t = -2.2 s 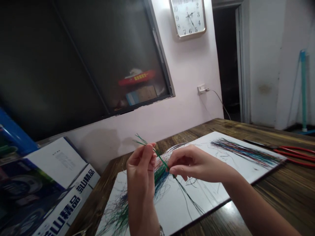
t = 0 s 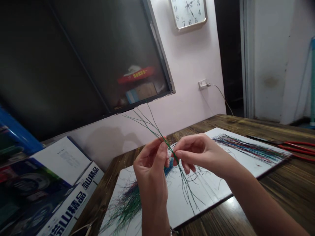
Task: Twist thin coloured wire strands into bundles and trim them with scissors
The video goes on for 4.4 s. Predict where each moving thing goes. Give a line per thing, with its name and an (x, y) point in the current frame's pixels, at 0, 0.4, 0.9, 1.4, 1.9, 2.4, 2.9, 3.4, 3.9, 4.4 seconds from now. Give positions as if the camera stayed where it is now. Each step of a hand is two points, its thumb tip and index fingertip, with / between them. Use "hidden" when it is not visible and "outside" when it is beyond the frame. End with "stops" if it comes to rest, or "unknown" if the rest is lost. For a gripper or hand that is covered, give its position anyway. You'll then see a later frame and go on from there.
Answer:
bundle of green wire strands: (175, 155) (174, 156) (174, 156) (176, 153) (175, 151) (176, 153) (177, 151) (180, 152) (183, 153) (182, 153)
left hand: (166, 143)/(165, 140) (170, 144)/(169, 143) (170, 144)/(168, 144) (177, 146)/(172, 144) (176, 150)/(174, 148) (172, 148)/(172, 149) (172, 146)/(172, 146) (176, 149)/(178, 148) (174, 147)/(175, 147) (179, 149)/(178, 146)
right hand: (174, 156)/(174, 160) (174, 160)/(175, 160) (174, 161)/(174, 161) (176, 157)/(175, 157) (176, 156)/(176, 156) (175, 156)/(177, 155) (174, 158)/(179, 155) (175, 151)/(181, 152) (182, 141)/(186, 146) (180, 141)/(182, 144)

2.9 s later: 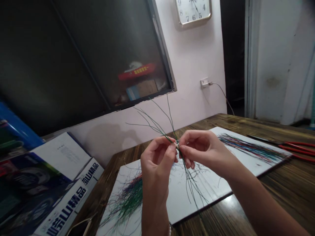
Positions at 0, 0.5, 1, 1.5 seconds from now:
bundle of green wire strands: (179, 148) (182, 149) (185, 150) (185, 150)
left hand: (175, 143)/(174, 143) (178, 146)/(180, 145) (176, 144)/(177, 144) (181, 146)/(181, 143)
right hand: (176, 155)/(181, 152) (178, 148)/(184, 150) (185, 138)/(188, 143) (182, 138)/(185, 142)

